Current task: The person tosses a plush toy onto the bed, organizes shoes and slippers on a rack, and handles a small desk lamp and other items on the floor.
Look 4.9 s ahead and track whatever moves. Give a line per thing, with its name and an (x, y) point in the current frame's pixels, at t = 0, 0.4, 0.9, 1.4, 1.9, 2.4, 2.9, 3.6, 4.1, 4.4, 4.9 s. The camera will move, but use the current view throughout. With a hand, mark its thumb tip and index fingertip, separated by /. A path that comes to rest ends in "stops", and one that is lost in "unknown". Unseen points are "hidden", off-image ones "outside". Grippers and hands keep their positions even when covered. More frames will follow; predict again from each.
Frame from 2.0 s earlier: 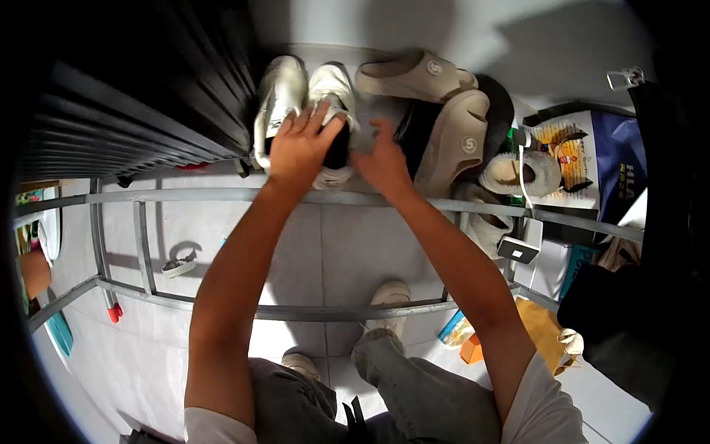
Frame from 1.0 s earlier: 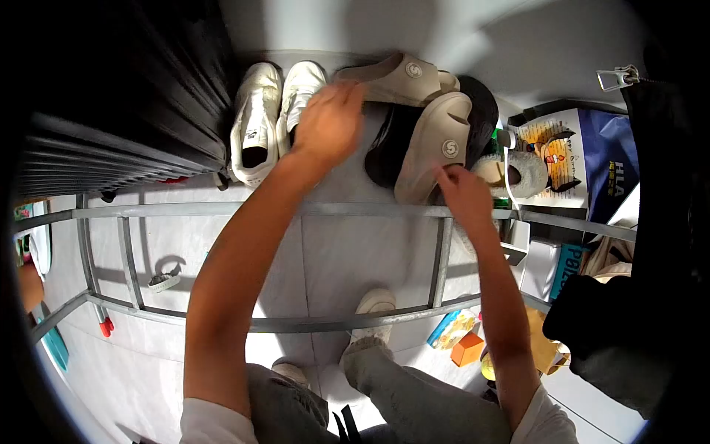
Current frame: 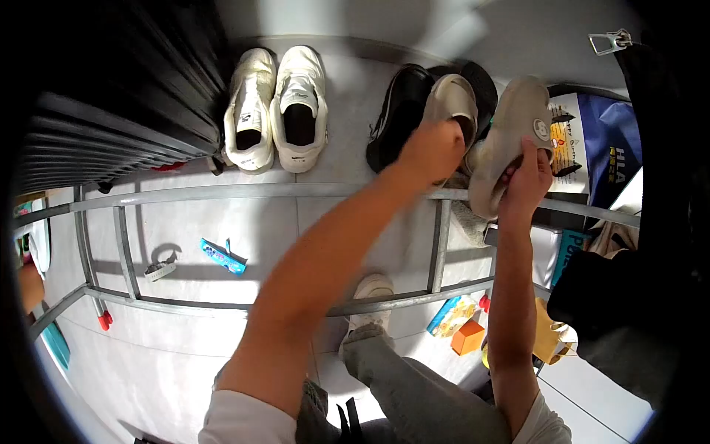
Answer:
beige slide sandal: (514, 142) (403, 86) (371, 113) (357, 95) (362, 103) (354, 100) (349, 161) stops
beige slide sandal: (450, 113) (454, 129) (446, 123) (443, 123) (443, 123) (443, 123) (364, 75) (363, 90) (362, 94) (358, 106) (427, 127)
black slide sandal with white stripes: (397, 113) (397, 113) (397, 113) (397, 113) (397, 113) (397, 113) (397, 113) (407, 116) (469, 99) (475, 196) (463, 242)
left hand: (464, 148)/(456, 132) (377, 106)/(358, 83) (344, 114)/(343, 76) (353, 100)/(370, 71) (349, 113)/(375, 85) (366, 145)/(382, 121) (361, 90)/(324, 64) (372, 91)/(332, 45) (362, 95)/(354, 79) (338, 102)/(336, 85) (403, 126)/(400, 101)
right hand: (527, 137)/(519, 145) (356, 160)/(359, 126) (421, 127)/(428, 131) (427, 122)/(432, 137) (435, 121)/(436, 127) (443, 121)/(445, 125) (369, 122)/(370, 108) (431, 110)/(441, 102) (496, 98)/(502, 89) (501, 191)/(517, 180) (484, 248)/(495, 230)

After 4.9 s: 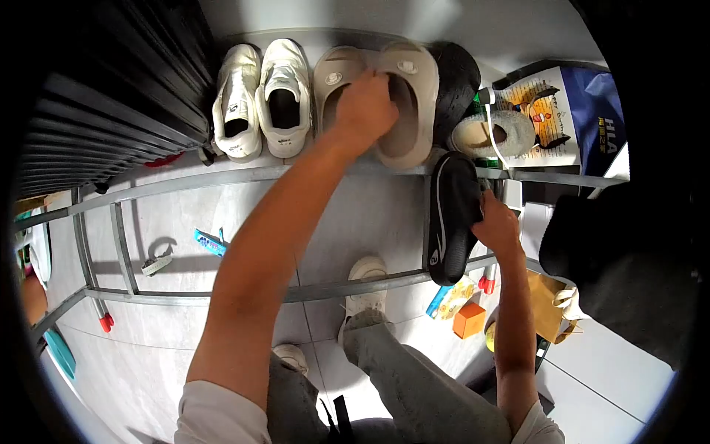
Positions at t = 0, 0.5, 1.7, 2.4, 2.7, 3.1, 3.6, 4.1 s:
beige slide sandal: (406, 102) (390, 102) (378, 95) (379, 91) (384, 96) stops
black slide sandal with white stripes: (454, 216) (445, 211) (441, 231) stops
black slide sandal with white stripes: (456, 87) (456, 87) (456, 87) (456, 87) (445, 91) (443, 89) (427, 88) (430, 92)
left hand: (383, 103)/(379, 80) (383, 122)/(386, 87) (340, 141)/(352, 123) (340, 145)/(354, 116) (337, 142)/(348, 117) (340, 140)/(344, 125) stops
right hand: (476, 222)/(486, 203) (460, 208)/(452, 168) (362, 147)/(389, 117) (387, 133)/(396, 112) (435, 114)/(463, 116) (423, 116)/(444, 128) (419, 143)/(441, 110) (418, 132)/(436, 108)

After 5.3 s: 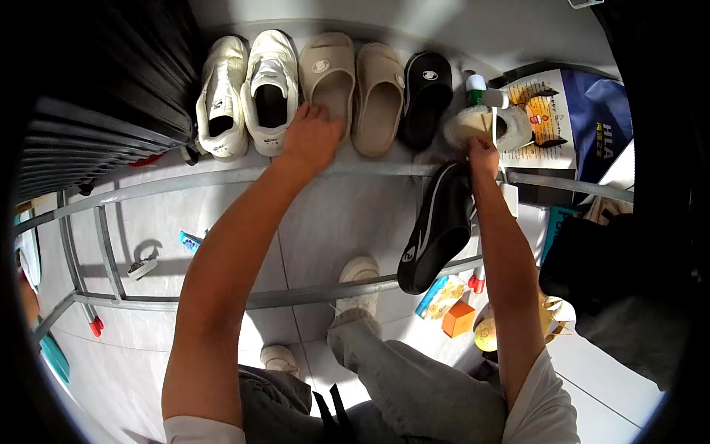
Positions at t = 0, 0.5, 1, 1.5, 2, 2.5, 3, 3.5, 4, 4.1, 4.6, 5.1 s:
black slide sandal with white stripes: (437, 228) (437, 228) (437, 228) (437, 228) (437, 228) (437, 228) (437, 228) (437, 228) (437, 228) (437, 228) (468, 209) (486, 151)
fuzzy gray slipper: (488, 129) (463, 119) (432, 149) (450, 165) (412, 161) (452, 179) (455, 186) (428, 166) (342, 134) (328, 125) (299, 103) (309, 83)
small white gooseneck desk lamp: (508, 202) (508, 202) (508, 202) (499, 204) (508, 206) (459, 321) (424, 342) (417, 347) (446, 308) stops
left hand: (329, 140)/(333, 122) (392, 89)/(365, 85) (401, 145)/(388, 113) (427, 155)/(423, 118) (394, 137)/(380, 103) (410, 151)/(400, 120) (397, 145)/(389, 117) (375, 141)/(369, 114) (323, 109)/(298, 88) (315, 101)/(289, 78) (301, 107)/(282, 71) (305, 107)/(292, 72)
right hand: (470, 138)/(477, 139) (449, 139)/(453, 138) (446, 180)/(443, 179) (498, 207)/(522, 196) (508, 215)/(521, 207) (466, 332)/(473, 318) (417, 351)/(428, 346) (402, 349)/(399, 351) (452, 277)/(478, 264) (455, 255)/(486, 236) (481, 230)/(480, 223) (503, 165)/(496, 165)

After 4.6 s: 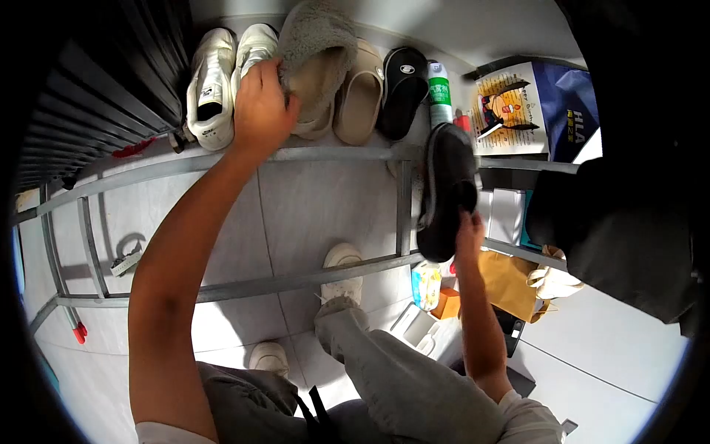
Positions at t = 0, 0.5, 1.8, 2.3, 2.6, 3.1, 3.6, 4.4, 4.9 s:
black slide sandal with white stripes: (447, 191) (460, 135) (437, 93) (433, 86) (435, 87) stops
green and white spray can: (439, 95) (439, 95) (439, 95) (439, 95) (439, 95) (460, 98) (472, 96) (495, 139) (485, 141)
right hand: (460, 210)/(459, 205) (478, 151)/(472, 151) (450, 121)/(459, 110) (451, 115)/(455, 113) (448, 120)/(453, 115) (446, 137)/(465, 130) (478, 119)/(492, 121) (531, 174)/(525, 173) (519, 180)/(509, 176)

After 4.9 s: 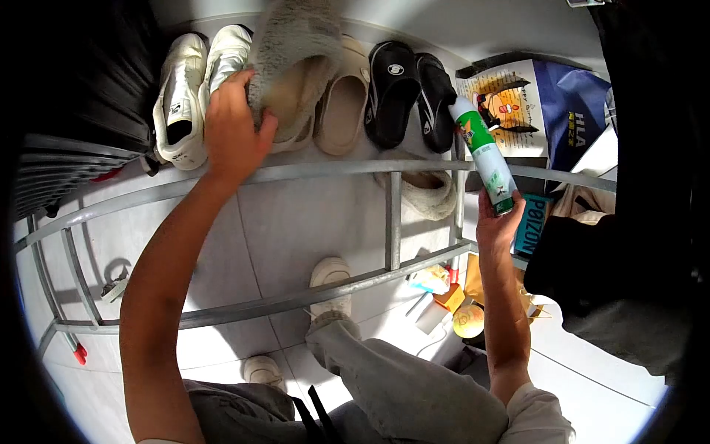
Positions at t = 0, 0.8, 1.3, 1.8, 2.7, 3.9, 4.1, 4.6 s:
fuzzy gray slipper: (293, 67) (292, 77) (382, 146) (426, 223) (425, 239) (320, 201) (310, 206) (314, 205)
green and white spray can: (483, 154) (458, 168) (439, 258) (472, 347) (430, 322) stops
left hand: (266, 108)/(253, 71) (260, 107)/(251, 71) (335, 141)/(337, 107) (406, 223)/(402, 199) (402, 260)/(396, 221) (295, 248)/(265, 186) (294, 258)/(261, 190) (300, 223)/(273, 193)
right hand: (516, 191)/(507, 186) (495, 215)/(480, 204) (419, 326)/(387, 279) (408, 345)/(426, 321) (397, 297)/(413, 300) (424, 181)/(423, 196) (429, 201)/(429, 208) (443, 218)/(451, 214)

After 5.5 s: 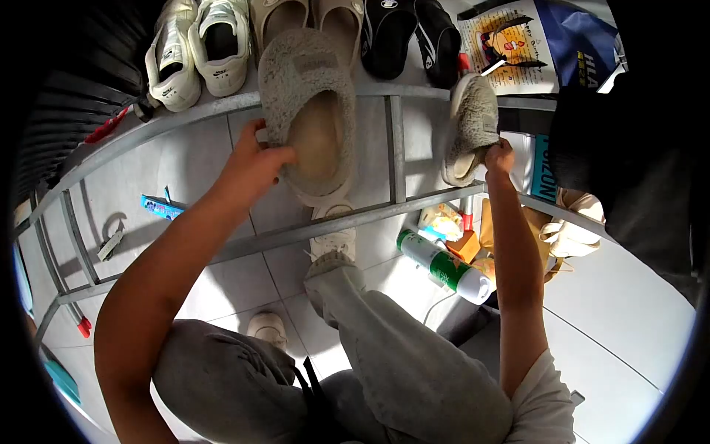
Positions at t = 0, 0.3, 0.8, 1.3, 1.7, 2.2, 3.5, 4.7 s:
fuzzy gray slipper: (308, 118) (303, 119) (304, 120) (375, 115) (455, 147) (449, 144) (439, 150) (439, 150)
fuzzy gray slipper: (470, 129) (490, 140) (482, 145) (488, 120) stops
small white gooseneck desk lamp: (457, 270) (457, 270) (457, 270) (457, 270) (457, 270) (457, 270) (457, 270) (468, 296)
left hand: (297, 150)/(271, 126) (285, 145)/(264, 123) (288, 155)/(261, 126) (345, 168)/(322, 120) (400, 205)/(390, 170) (357, 180)/(363, 176) (364, 221)/(383, 200) (419, 324)/(429, 315)
right hand: (499, 142)/(498, 136) (514, 147)/(514, 140) (503, 151)/(510, 147) (454, 138)/(454, 124) (484, 161)/(477, 149) (475, 162)/(474, 149) (457, 344)/(459, 340) (458, 352)/(456, 349)

